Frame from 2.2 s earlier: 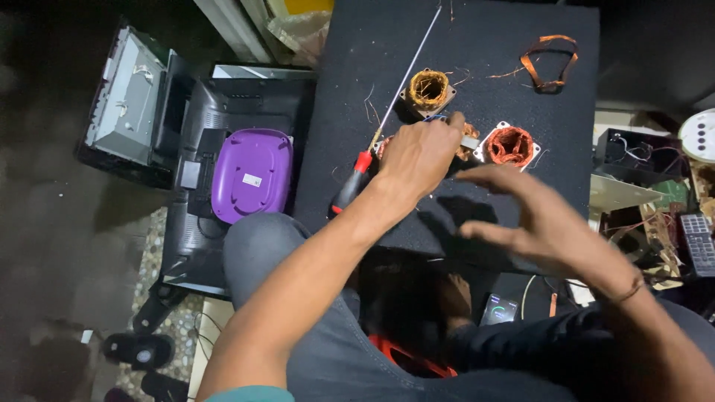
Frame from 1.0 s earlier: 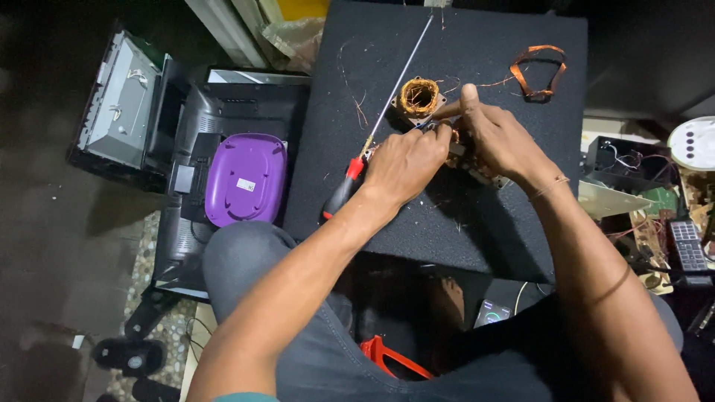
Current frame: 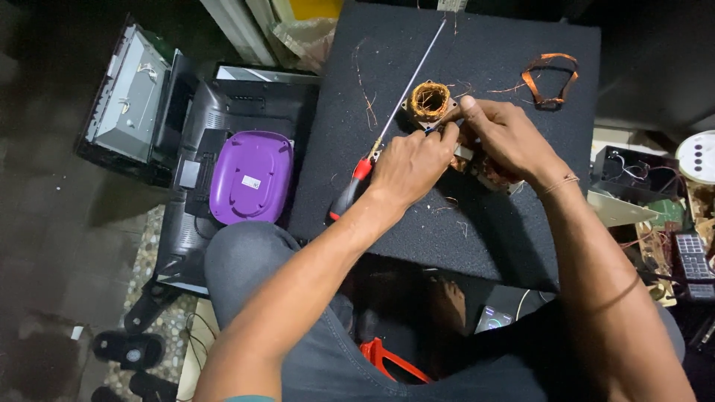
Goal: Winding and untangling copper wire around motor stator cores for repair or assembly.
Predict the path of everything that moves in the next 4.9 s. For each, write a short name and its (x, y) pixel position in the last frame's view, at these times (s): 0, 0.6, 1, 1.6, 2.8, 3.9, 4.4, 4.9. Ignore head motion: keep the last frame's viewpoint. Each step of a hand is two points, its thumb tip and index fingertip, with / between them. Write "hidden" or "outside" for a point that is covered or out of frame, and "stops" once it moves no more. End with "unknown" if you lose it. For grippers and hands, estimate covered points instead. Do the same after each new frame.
small grey stator core with copper windings: (460, 152) (454, 148) (452, 156) (451, 156) (450, 160) stops
left hand: (437, 146)/(446, 142) (437, 154)/(443, 136) (435, 157)/(441, 130) (432, 160)/(434, 134) (449, 167)/(425, 133) (429, 166)/(429, 132) (424, 167)/(428, 134) (420, 162)/(425, 133)
right hand: (457, 92)/(453, 133) (464, 122)/(445, 120) (467, 148)/(457, 132) (458, 152)/(455, 130) (464, 155)/(451, 159) (457, 160)/(456, 160) (455, 162)/(453, 163) (451, 159)/(461, 164)

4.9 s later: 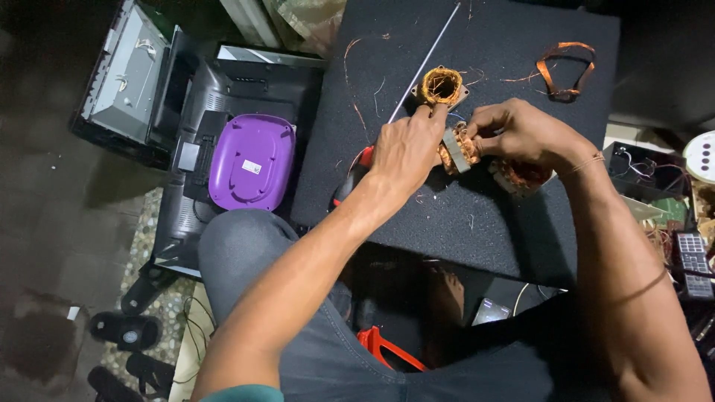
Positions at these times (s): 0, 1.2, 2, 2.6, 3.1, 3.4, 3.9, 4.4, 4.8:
small grey stator core with copper windings: (457, 150) (461, 144) (467, 145) (469, 143) (473, 139) (474, 137) (475, 142) stops
left hand: (428, 150)/(435, 120) (439, 158)/(447, 118) (454, 155)/(475, 113) (459, 156)/(467, 112) (466, 155)/(466, 112) (466, 151)/(466, 107) (464, 151)/(464, 118) (446, 159)/(473, 120) (439, 148)/(455, 124)
right hand: (461, 147)/(471, 153) (470, 140)/(475, 146) (487, 127)/(494, 140) (499, 95)/(508, 120) (509, 83)/(501, 98) (512, 109)/(496, 114) (477, 185)/(464, 183) (465, 202)/(452, 186) (471, 192)/(458, 179)

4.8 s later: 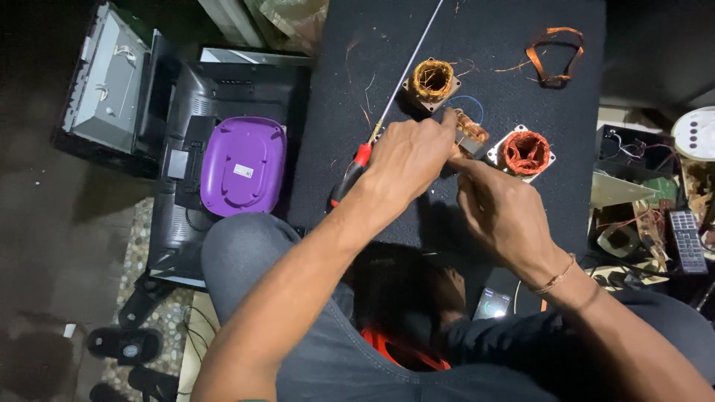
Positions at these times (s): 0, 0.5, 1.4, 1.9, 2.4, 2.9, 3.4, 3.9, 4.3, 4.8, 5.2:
small grey stator core with copper windings: (466, 137) (470, 129) (474, 142) (471, 143) (470, 144) (470, 142) (473, 140) (469, 146) (469, 153) (463, 160) (460, 157)
left hand: (431, 143)/(445, 117) (463, 141)/(443, 125) (471, 159)/(449, 128) (473, 157)/(451, 132) (464, 154)/(450, 131) (448, 139)/(452, 123) (455, 142)/(446, 131) (454, 151)/(447, 152) (452, 158)/(443, 155) (448, 169)/(442, 167) (443, 170)/(443, 178)
right hand: (465, 186)/(452, 173) (495, 162)/(478, 141) (518, 134)/(499, 129) (516, 115)/(499, 107) (513, 100)/(494, 91) (506, 102)/(485, 95) (478, 187)/(461, 162) (461, 202)/(450, 185) (458, 201)/(448, 180) (451, 212)/(450, 199) (442, 217)/(453, 220)

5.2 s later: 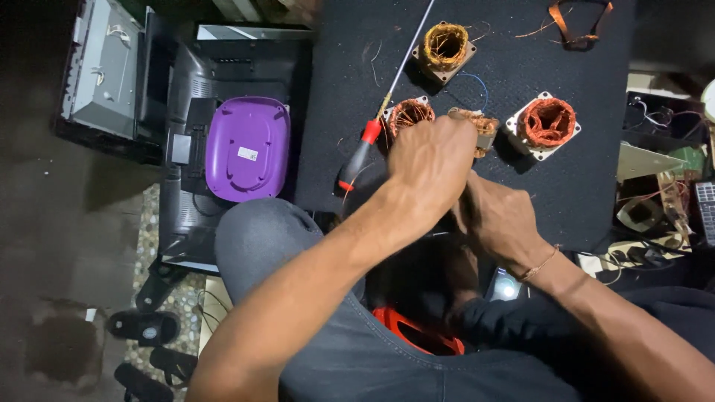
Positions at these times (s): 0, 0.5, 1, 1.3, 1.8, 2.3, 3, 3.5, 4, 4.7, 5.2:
small grey stator core with copper windings: (476, 132) (484, 130) (490, 130) (487, 131) (484, 134) (489, 122) (479, 130) (478, 136) (475, 135) stops
left hand: (458, 147)/(457, 155) (473, 151)/(459, 133) (473, 146)/(464, 126) (468, 153)/(460, 125) (477, 121)/(489, 112) (494, 112)/(485, 102) (479, 126)/(462, 145) (480, 141)/(451, 135) (473, 139)/(473, 146) (475, 140)/(474, 148) (472, 139)/(467, 142)
right hand: (456, 197)/(467, 200) (468, 160)/(460, 167) (462, 159)/(472, 172) (459, 155)/(472, 173) (466, 144)/(487, 174) (478, 141)/(470, 159) (475, 141)/(463, 162) (472, 150)/(467, 172) (467, 139)/(466, 170) (479, 174)/(475, 154) (494, 156)/(475, 138)

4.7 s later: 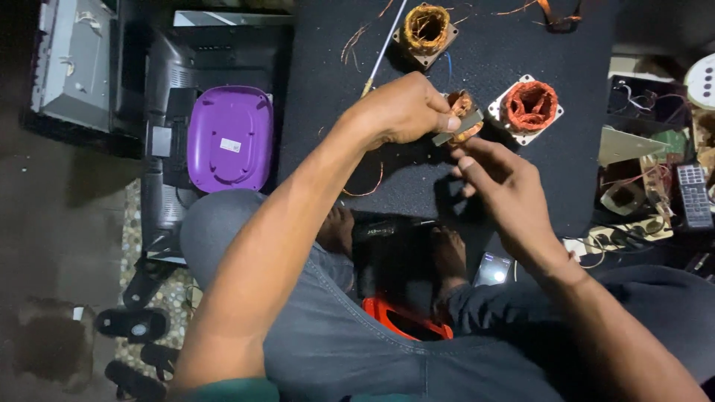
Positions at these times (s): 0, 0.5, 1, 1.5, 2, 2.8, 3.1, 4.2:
left hand: (458, 125)/(457, 133) (454, 125)/(450, 127) (455, 129)/(446, 132) (454, 126)/(446, 133) (457, 120)/(449, 121) (454, 121)/(436, 123) (456, 117)/(439, 120) (464, 107)/(443, 112)
right hand: (462, 160)/(458, 140) (475, 141)/(457, 123) (471, 133)/(458, 129) (472, 126)/(468, 139) (468, 120)/(465, 138) (465, 121)/(463, 139) (467, 127)/(461, 136) (465, 139)/(461, 142)

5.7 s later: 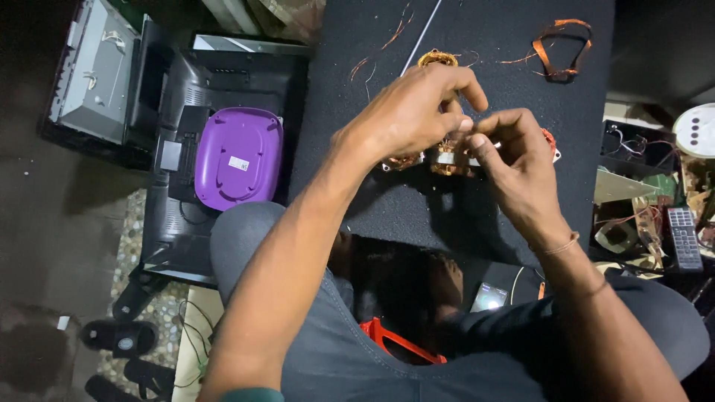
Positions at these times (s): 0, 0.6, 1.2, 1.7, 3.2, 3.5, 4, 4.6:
left hand: (456, 115)/(479, 113) (457, 105)/(474, 95) (464, 114)/(473, 103) (467, 111)/(476, 105) (474, 123)/(452, 125) (479, 120)/(459, 117) (468, 118)/(456, 129) (467, 122)/(462, 132)
right hand: (476, 135)/(481, 130) (493, 134)/(489, 132) (490, 150)/(481, 142) (509, 124)/(511, 116) (490, 158)/(470, 157) (471, 166)/(476, 158) (474, 154)/(466, 154) (468, 160)/(459, 160)

